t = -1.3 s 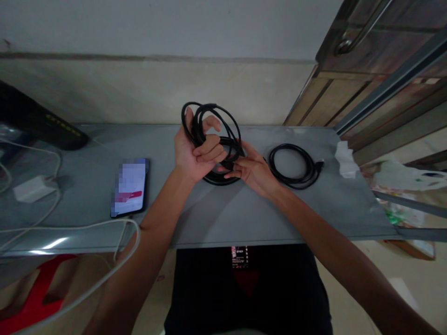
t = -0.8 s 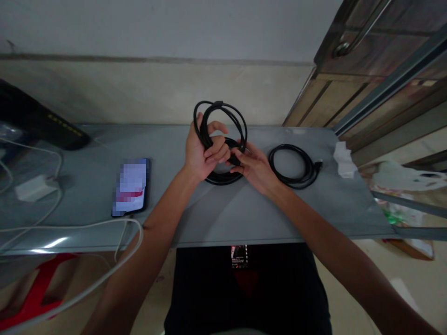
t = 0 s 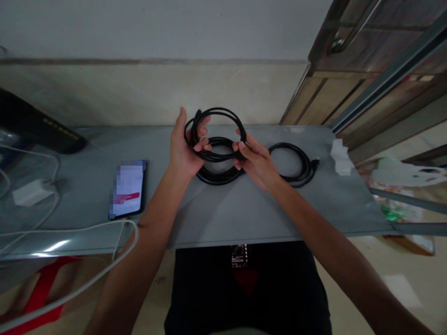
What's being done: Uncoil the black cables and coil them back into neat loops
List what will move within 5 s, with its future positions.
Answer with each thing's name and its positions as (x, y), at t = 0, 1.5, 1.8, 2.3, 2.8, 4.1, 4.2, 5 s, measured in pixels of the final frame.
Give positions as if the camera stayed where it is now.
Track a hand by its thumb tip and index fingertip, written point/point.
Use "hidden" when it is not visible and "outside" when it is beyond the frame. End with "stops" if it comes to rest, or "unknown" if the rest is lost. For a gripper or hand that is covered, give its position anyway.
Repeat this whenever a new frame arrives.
black HDMI cable: (216, 134) (222, 133) (224, 133) (220, 130) (219, 131) (222, 150) (222, 151) (221, 156)
left hand: (186, 105)/(205, 112) (210, 122)/(207, 117) (209, 110)/(209, 118) (204, 111)/(201, 113) (199, 110)/(202, 109) (205, 140)/(214, 133) (206, 140)/(214, 133) (212, 141)/(217, 137)
right hand: (238, 143)/(236, 132) (248, 133)/(246, 139) (251, 132)/(251, 138) (248, 135)/(247, 137) (248, 137)/(246, 136) (234, 146)/(237, 143) (231, 149)/(237, 142) (229, 156)/(237, 142)

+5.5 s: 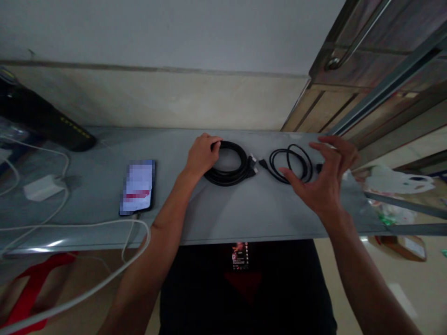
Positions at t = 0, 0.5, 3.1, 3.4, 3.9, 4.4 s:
black HDMI cable: (228, 159) (227, 156) (243, 168) stops
black HDMI cable: (290, 165) (291, 164) (301, 213) (264, 204) (263, 206) (248, 137)
left hand: (219, 143)/(224, 141) (218, 142)/(223, 140) (246, 149)/(265, 152) (249, 160)/(259, 161) (293, 192)/(275, 201) (203, 95)/(213, 99)
right hand: (282, 169)/(307, 142) (271, 177)/(274, 174) unknown

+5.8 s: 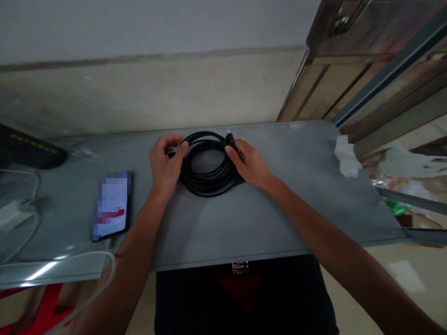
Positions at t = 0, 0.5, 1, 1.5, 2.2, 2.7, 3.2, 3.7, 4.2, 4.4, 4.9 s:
black HDMI cable: (206, 154) (206, 155) (208, 155) (225, 157) (248, 152) (261, 142) stops
bundle of coiled black cables: (209, 175) (209, 175) (209, 175) (230, 176) (247, 167) (259, 157) stops
left hand: (188, 141)/(183, 139) (191, 145)/(189, 139) (193, 143)/(190, 140) (217, 157)/(213, 143) (180, 136)/(183, 135) (160, 131)/(168, 137) stops
right hand: (225, 148)/(231, 158) (224, 153)/(223, 144) (226, 153)/(224, 136) (235, 154)/(231, 135) (261, 147)/(248, 133) (270, 134)/(274, 115) (272, 116)/(281, 140) (272, 118)/(282, 141) stops

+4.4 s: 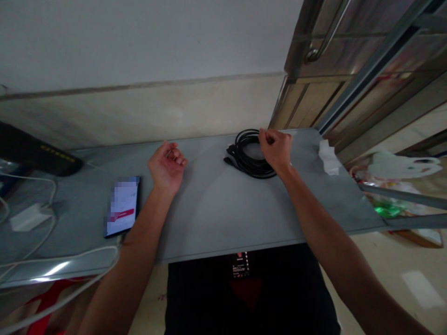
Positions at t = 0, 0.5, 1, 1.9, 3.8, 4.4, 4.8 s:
black HDMI cable: (251, 149) (251, 149) (251, 149) (253, 149) hidden (259, 196) (257, 188)
left hand: (167, 139)/(172, 146) (167, 139)/(174, 146) (168, 137)/(172, 147) (164, 138)/(169, 146) (228, 216)/(240, 190) (249, 221)/(251, 207) (247, 209)/(249, 205)
right hand: (259, 127)/(270, 146) (260, 129)/(270, 145) (258, 127)/(270, 146) (239, 175)/(243, 162) unknown

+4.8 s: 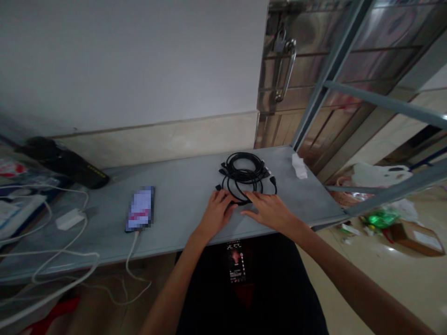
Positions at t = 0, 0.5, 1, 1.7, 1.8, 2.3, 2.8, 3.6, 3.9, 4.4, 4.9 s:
black HDMI cable: (244, 191) (246, 193) (236, 199) (236, 196) (235, 199) (214, 202) (191, 187) (196, 181) stops
left hand: (236, 205)/(238, 203) (236, 208)/(234, 206) (221, 205)/(212, 188) (152, 198)/(152, 192) (179, 201)/(179, 194) (200, 192)/(200, 199) (184, 185)/(182, 185) (191, 192)/(182, 180) (203, 195)/(201, 189) (203, 195)/(204, 191) (203, 196)/(204, 192)
right hand: (243, 211)/(245, 195) (239, 214)/(243, 210) (245, 212)/(247, 213) (356, 168)/(344, 172) (302, 188)/(290, 187) (207, 228)/(206, 214) (202, 206)/(203, 199) (208, 186)/(208, 183) (209, 182)/(209, 181) (219, 167)/(218, 165) (231, 169)/(233, 164)

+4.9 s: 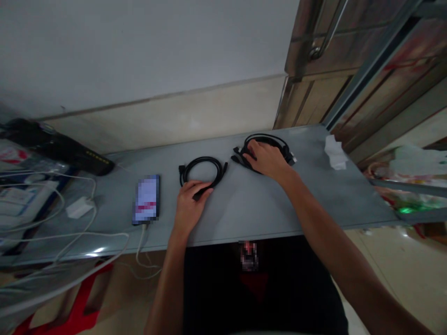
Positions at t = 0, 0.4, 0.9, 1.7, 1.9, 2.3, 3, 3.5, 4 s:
black HDMI cable: (267, 147) (270, 146) (268, 158) (264, 196) (266, 197) (265, 205) (275, 204) (263, 197) (259, 212)
left hand: (212, 188)/(213, 184) (212, 189)/(213, 185) (212, 189)/(213, 185) (258, 247)/(260, 238) (254, 243)/(260, 233) (277, 266)/(281, 261) (234, 246)/(241, 242) (80, 208)/(90, 209) (174, 205)/(178, 203)
right hand: (246, 155)/(248, 149) (249, 147)/(256, 150) unknown

